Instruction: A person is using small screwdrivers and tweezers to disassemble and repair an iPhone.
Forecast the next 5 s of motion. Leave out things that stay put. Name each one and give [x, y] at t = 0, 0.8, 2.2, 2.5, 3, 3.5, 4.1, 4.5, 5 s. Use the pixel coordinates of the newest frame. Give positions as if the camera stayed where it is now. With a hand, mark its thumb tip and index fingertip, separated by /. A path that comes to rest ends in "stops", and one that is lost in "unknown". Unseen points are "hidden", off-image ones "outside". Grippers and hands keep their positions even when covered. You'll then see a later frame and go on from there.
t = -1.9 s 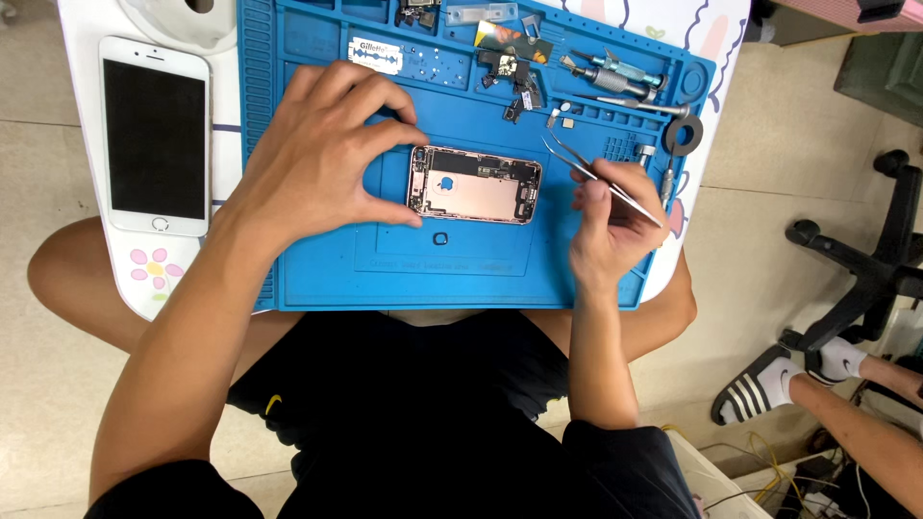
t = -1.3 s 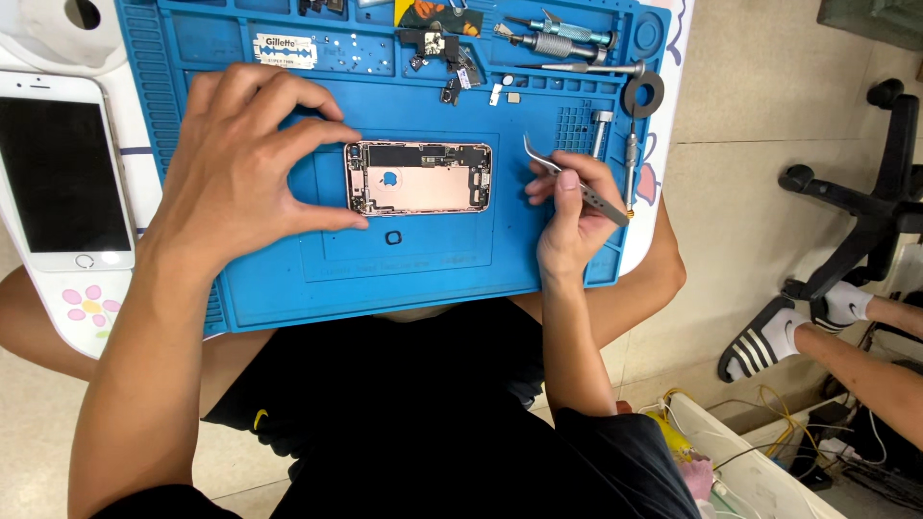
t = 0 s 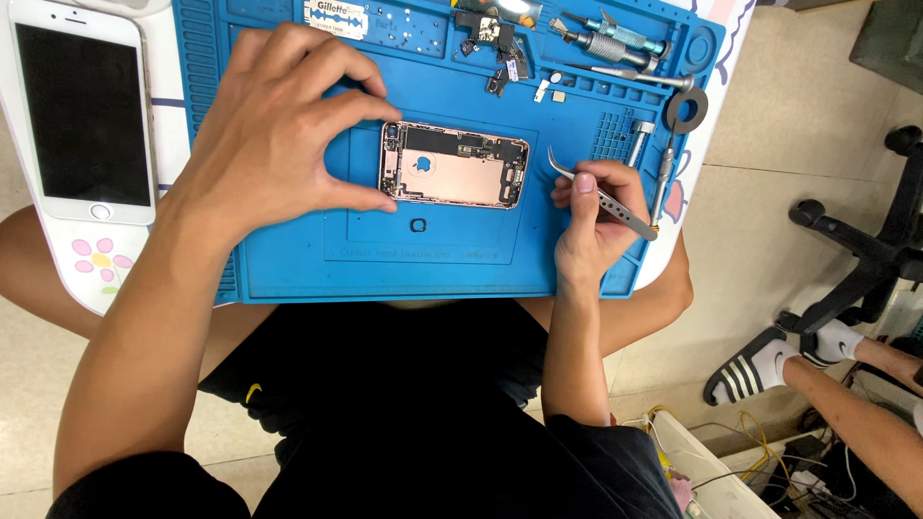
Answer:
curved metal tweezers: [601, 199] [595, 198] [590, 199] [589, 197] [589, 198] [589, 198] [589, 198] [597, 193] [565, 184]
right hand: [587, 174]/[581, 168] [577, 173]/[575, 168] [574, 173]/[573, 166] [576, 173]/[573, 168] [575, 171]/[574, 167] [575, 172]/[573, 165] [574, 171]/[573, 166] [586, 174]/[597, 166] [550, 189]/[575, 159]

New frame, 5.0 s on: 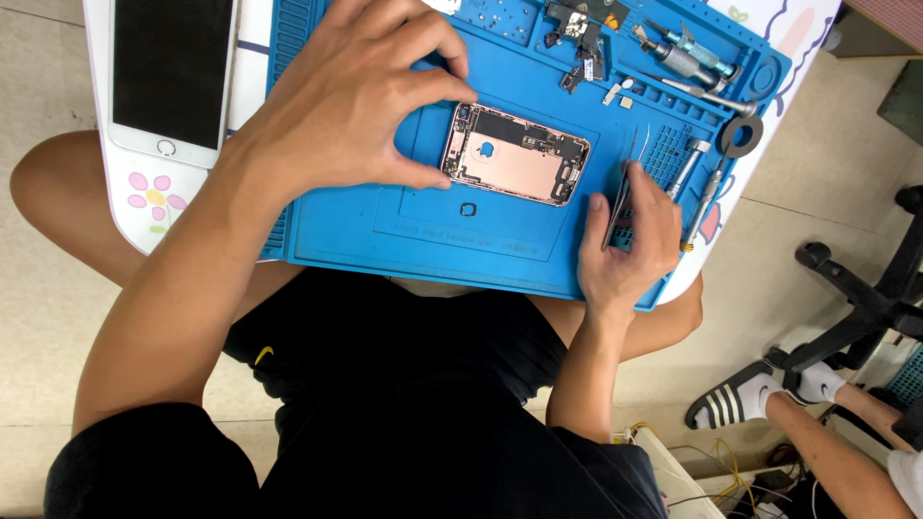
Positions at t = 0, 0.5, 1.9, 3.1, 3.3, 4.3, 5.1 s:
opened rose-gold iPhone housing: [515, 154] [515, 154] [508, 162] [509, 174] [507, 172] stops
curved metal tweezers: [623, 190] [617, 179] [660, 169] stops
silver screwdriver with wide cap: [685, 172] [685, 172] [685, 172] [685, 172] [685, 172] [694, 184] [660, 165]
left hand: [449, 186]/[467, 91] [452, 183]/[469, 88] [459, 136]/[463, 84] [459, 125]/[468, 100] [465, 122]/[477, 108] [456, 153]/[468, 103] [458, 173]/[471, 104]
right hand: [603, 193]/[633, 168] [590, 197]/[622, 163] [504, 242]/[571, 202] [514, 249]/[543, 235] [501, 254]/[521, 244] [664, 203]/[669, 210] [607, 169]/[596, 159]

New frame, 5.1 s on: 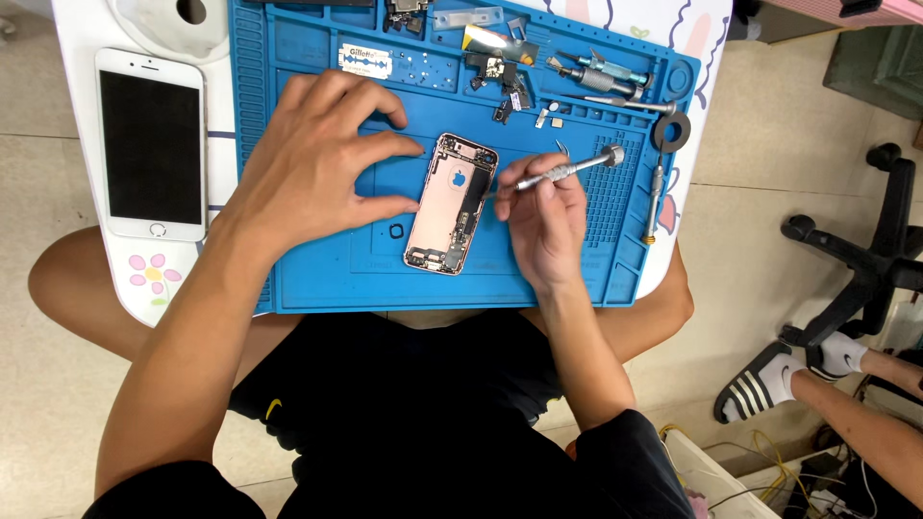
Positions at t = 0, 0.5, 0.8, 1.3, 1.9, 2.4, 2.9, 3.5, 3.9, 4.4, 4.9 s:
silver screwdriver with wide cap: [560, 173] [582, 130] [578, 135] [567, 127] [540, 117] [543, 121] [517, 139] [521, 145] [515, 147] [502, 154] [496, 156]
left hand: [415, 209]/[413, 148] [413, 228]/[416, 134] [413, 227]/[420, 134] [413, 241]/[416, 135] [414, 229]/[410, 136] stops
right hand: [543, 182]/[533, 175] [549, 129]/[561, 111] [542, 133]/[558, 124] [545, 125]/[617, 68] [515, 118]/[565, 62] [523, 127]/[616, 87] [499, 147]/[572, 115] [511, 151]/[577, 126] [511, 155]/[574, 127] [497, 164]/[549, 142] [494, 164]/[543, 146]

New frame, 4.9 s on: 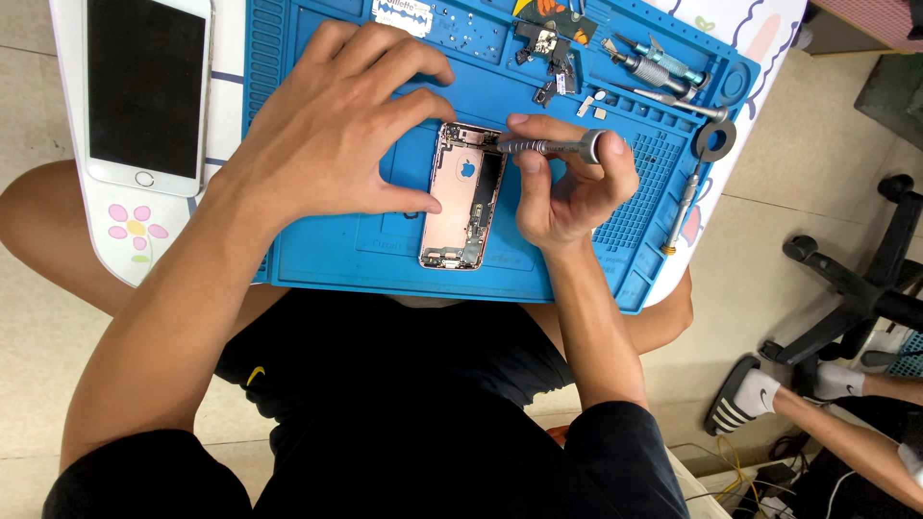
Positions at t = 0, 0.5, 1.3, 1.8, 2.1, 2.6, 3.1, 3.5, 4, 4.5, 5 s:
silver screwdriver with wide cap: [545, 146] [536, 149] [539, 143] [558, 132] [571, 113] [527, 124] [517, 125] [524, 120] [570, 102] [582, 117] [835, 151]
right hand: [535, 152]/[604, 143] [525, 153]/[587, 147] [520, 149]/[589, 133] [531, 137]/[625, 117] [548, 123]/[661, 102] [506, 132]/[582, 114] [505, 135]/[566, 121] [507, 129]/[581, 110] [556, 112]/[669, 81] [565, 120]/[677, 78] [838, 143]/[832, 119]

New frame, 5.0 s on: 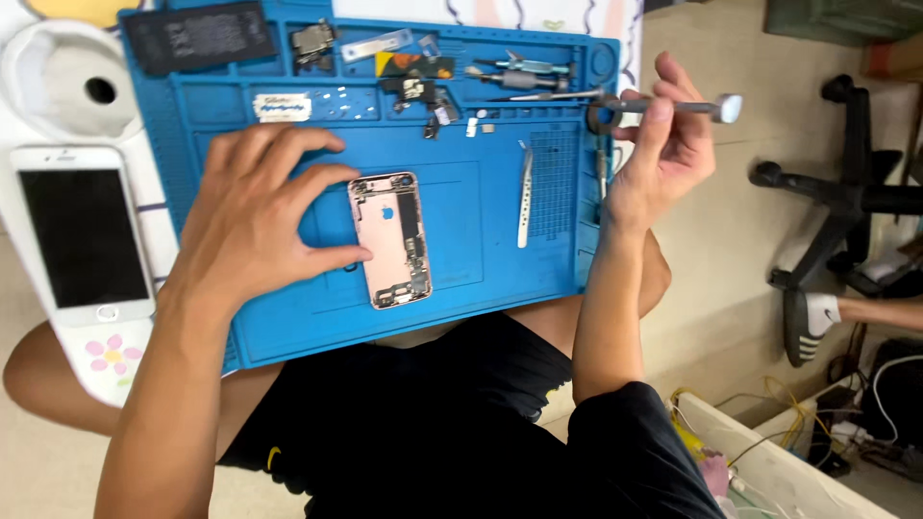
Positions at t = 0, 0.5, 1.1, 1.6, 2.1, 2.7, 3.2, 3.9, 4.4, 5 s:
silver screwdriver with wide cap: [668, 108] [533, 65] [523, 71] [530, 78] stops
slim gray screwdriver: [555, 97] [555, 97] [555, 97] [555, 97] [549, 123] [606, 147] [381, 187] [344, 190] [337, 192] [320, 199]
left hand: [368, 256]/[350, 173] [364, 264]/[346, 187] [362, 265]/[346, 186] [363, 264]/[346, 187] [362, 265]/[348, 188] [363, 270]/[351, 197] [369, 267]/[351, 190] [367, 258]/[339, 187] stops
right hand: [663, 102]/[656, 84] [549, 69]/[550, 70] [549, 74]/[543, 68] [571, 100]/[565, 91] [574, 122]/[571, 103] [639, 132]/[631, 122] [438, 161]/[449, 151] [423, 171]/[430, 159] [421, 171]/[426, 159] [404, 175]/[399, 171]

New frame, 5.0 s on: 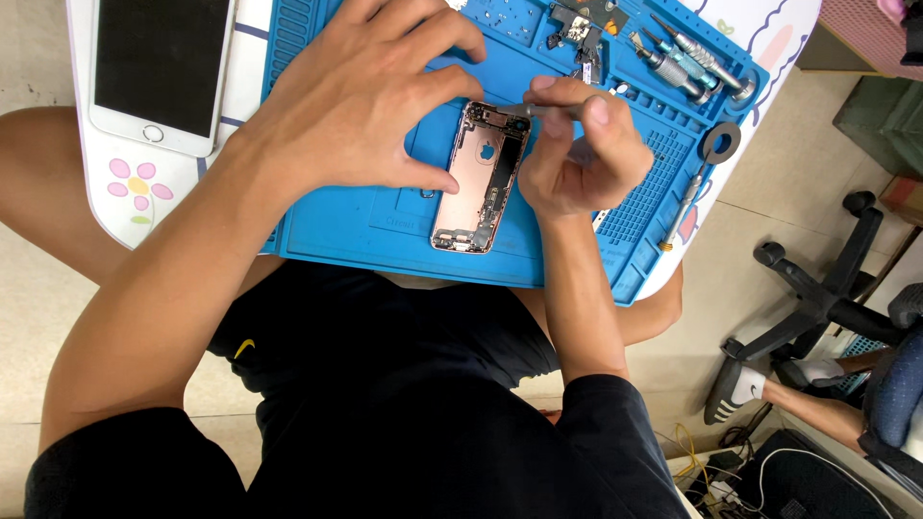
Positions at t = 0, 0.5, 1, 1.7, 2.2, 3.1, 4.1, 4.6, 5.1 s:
slim gray screwdriver: [548, 111] [539, 97] [521, 99] [499, 98] [573, 120] [786, 116] [738, 137] stops
thick gray screwdriver: [675, 74] [675, 74] [675, 74] [675, 74] [675, 74] [675, 74] [683, 74] [832, 150] [688, 159]
right hand: [567, 113]/[595, 111] [516, 91]/[582, 87] [530, 100]/[578, 85] [510, 103]/[582, 78] [557, 105]/[660, 109] [722, 90]/[768, 111] [706, 94]/[711, 79] [911, 192]/[908, 152] [656, 144]/[665, 134]

